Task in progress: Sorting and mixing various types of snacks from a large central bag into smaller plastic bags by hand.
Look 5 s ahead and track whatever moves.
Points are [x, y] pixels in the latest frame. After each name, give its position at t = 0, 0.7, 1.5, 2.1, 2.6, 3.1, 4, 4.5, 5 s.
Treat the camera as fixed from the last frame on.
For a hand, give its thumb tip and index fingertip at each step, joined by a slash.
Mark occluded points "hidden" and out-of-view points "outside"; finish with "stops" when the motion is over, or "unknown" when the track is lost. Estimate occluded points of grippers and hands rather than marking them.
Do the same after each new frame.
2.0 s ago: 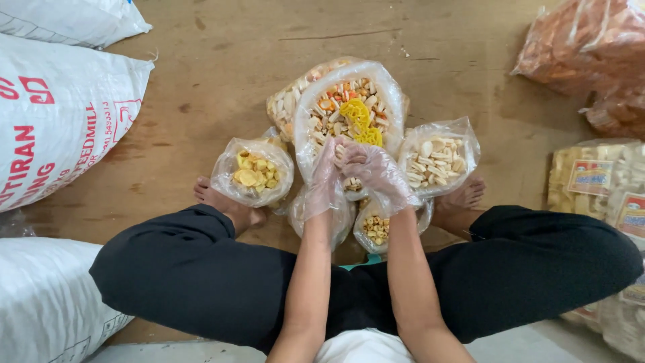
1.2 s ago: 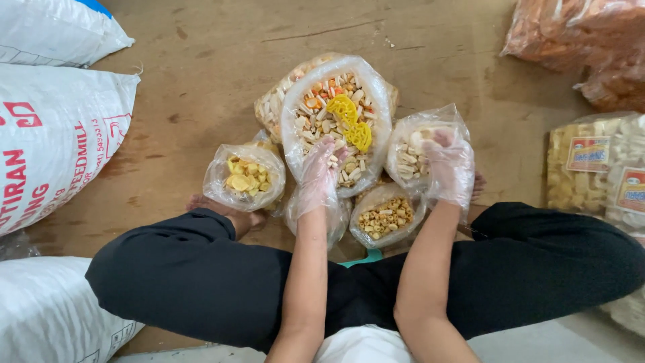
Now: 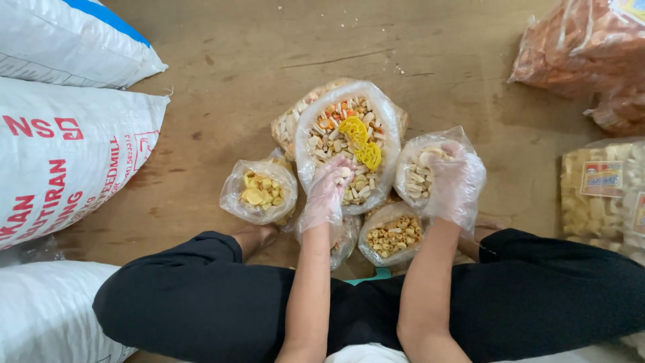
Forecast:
left hand: [345, 170]/[342, 156] [345, 156]/[347, 162] [338, 165]/[338, 152] [330, 159]/[336, 152] [311, 163]/[318, 160] [317, 163]/[316, 163] [320, 168]/[313, 168] [306, 170]/[312, 165] [335, 179]/[339, 178]
right hand: [403, 154]/[410, 142] [342, 170]/[350, 167] [336, 179]/[338, 170] [359, 172]/[367, 156] [401, 165]/[405, 156] [342, 183]/[352, 167] [347, 176]/[345, 171] [342, 181]/[347, 175] [341, 185]/[345, 186]

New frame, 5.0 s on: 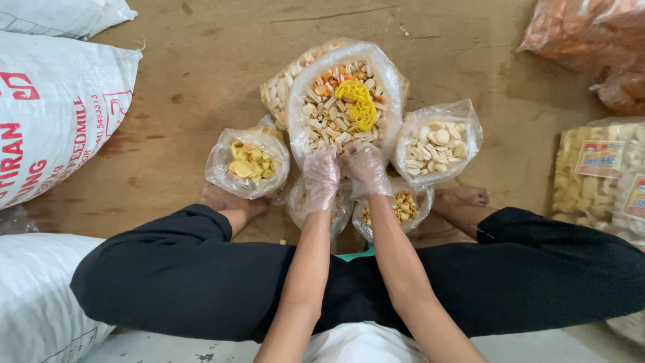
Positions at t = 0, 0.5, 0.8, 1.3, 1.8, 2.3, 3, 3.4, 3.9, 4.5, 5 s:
small clear bag of golden snack bits: [393, 208] [393, 208] [393, 208] [393, 208] [393, 208] [393, 208] [393, 208] [393, 208] [393, 208] [393, 208] [385, 223]
handful of orange snack pieces: hidden [335, 151] [333, 144] [324, 173] hidden hidden hidden hidden hidden hidden hidden
left hand: [334, 151]/[338, 150] [336, 148]/[334, 139] [336, 150]/[332, 140] [335, 173]/[334, 165] [311, 193]/[307, 188] [320, 192]/[295, 167] [333, 182]/[313, 176] [328, 167]/[326, 162] [327, 165]/[327, 160] [324, 164]/[325, 164] [331, 170]/[331, 167]
right hand: [340, 158]/[344, 159] [341, 147]/[342, 142] [332, 148]/[336, 141] [355, 159]/[355, 151] [341, 196]/[347, 201] [345, 202]/[350, 204] [340, 173]/[339, 165] [336, 170]/[340, 168] [334, 166]/[342, 170] [339, 168]/[341, 171] [391, 202]/[385, 193]

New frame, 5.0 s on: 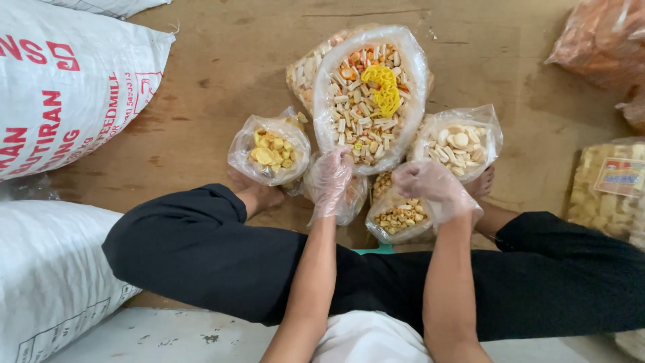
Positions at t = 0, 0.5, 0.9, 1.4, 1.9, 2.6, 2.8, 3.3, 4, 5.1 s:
left hand: [349, 159]/[349, 156] [371, 169]/[375, 153] [367, 168]/[362, 148] [347, 161]/[344, 146] [339, 163]/[342, 148] [347, 161]/[342, 136] [348, 160]/[341, 137] [357, 156]/[354, 148] [359, 157]/[354, 144] [319, 166]/[314, 165]
right hand: [405, 196]/[399, 187] [394, 179]/[392, 178] [372, 174]/[372, 167] [351, 158]/[357, 142] [392, 155]/[393, 168] [366, 156]/[372, 138] [371, 153]/[374, 140] [363, 155]/[372, 143] [368, 141]/[371, 137] [366, 146]/[361, 135]

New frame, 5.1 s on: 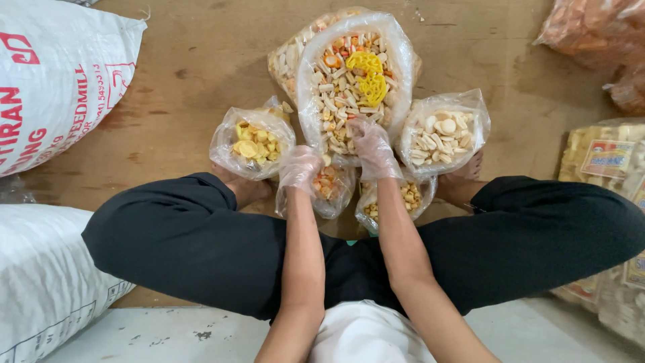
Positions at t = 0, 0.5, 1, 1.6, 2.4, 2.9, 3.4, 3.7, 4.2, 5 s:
left hand: [307, 154]/[301, 154] [336, 148]/[335, 143] [336, 147]/[333, 139] [335, 147]/[333, 140] [343, 140]/[341, 134] [347, 136]/[345, 134] [338, 148]/[339, 152] [326, 159]/[325, 163] [340, 158]/[334, 160] [350, 142]/[339, 126]
right hand: [353, 132]/[348, 122] [368, 132]/[364, 130] [344, 133]/[350, 122] [353, 132]/[354, 136] [350, 128]/[352, 126] [345, 130]/[346, 129] [386, 113]/[382, 114] [372, 124]/[372, 112] [350, 149]/[347, 140] [391, 109]/[391, 97]

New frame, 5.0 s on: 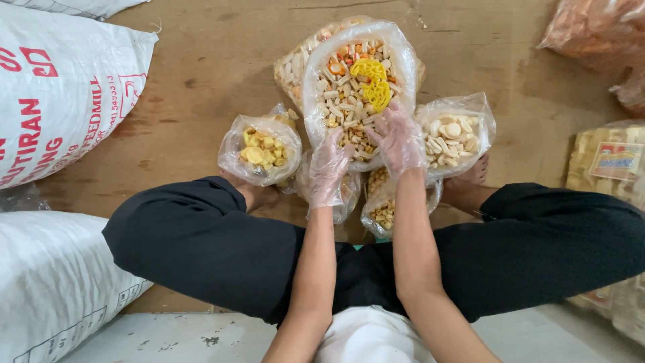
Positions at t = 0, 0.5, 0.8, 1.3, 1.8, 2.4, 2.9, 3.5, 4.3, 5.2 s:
left hand: [354, 147]/[344, 131] [349, 154]/[343, 138] [345, 151]/[342, 139] [342, 149]/[341, 141] [342, 149]/[345, 148] [343, 149]/[342, 146] [342, 151]/[337, 141] [338, 145]/[333, 133] [322, 166]/[321, 169] [340, 157]/[334, 156]
right hand: [395, 114]/[395, 102] [354, 148]/[353, 145] [347, 154]/[349, 146] [351, 143]/[351, 145] [347, 142]/[353, 147] [346, 157]/[343, 154] [343, 151]/[345, 143] [348, 145]/[352, 141] [337, 180]/[337, 179] [367, 147]/[373, 148]

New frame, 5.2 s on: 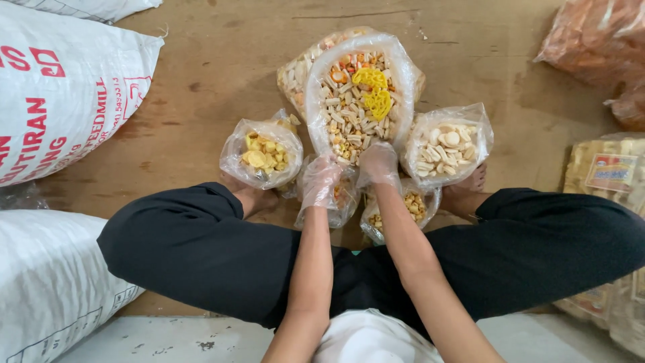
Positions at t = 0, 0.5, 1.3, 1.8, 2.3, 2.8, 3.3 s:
left hand: [343, 161]/[337, 160] [341, 160]/[340, 162] [342, 140]/[335, 134] [339, 145]/[333, 137] [344, 145]/[337, 139] [345, 144]/[340, 136] [347, 148]/[337, 135]
right hand: [369, 152]/[375, 153] [374, 153]/[378, 156] [364, 151]/[353, 139] [348, 149]/[351, 143] [356, 148]/[359, 142] [360, 142]/[363, 130] [357, 139]/[362, 132]

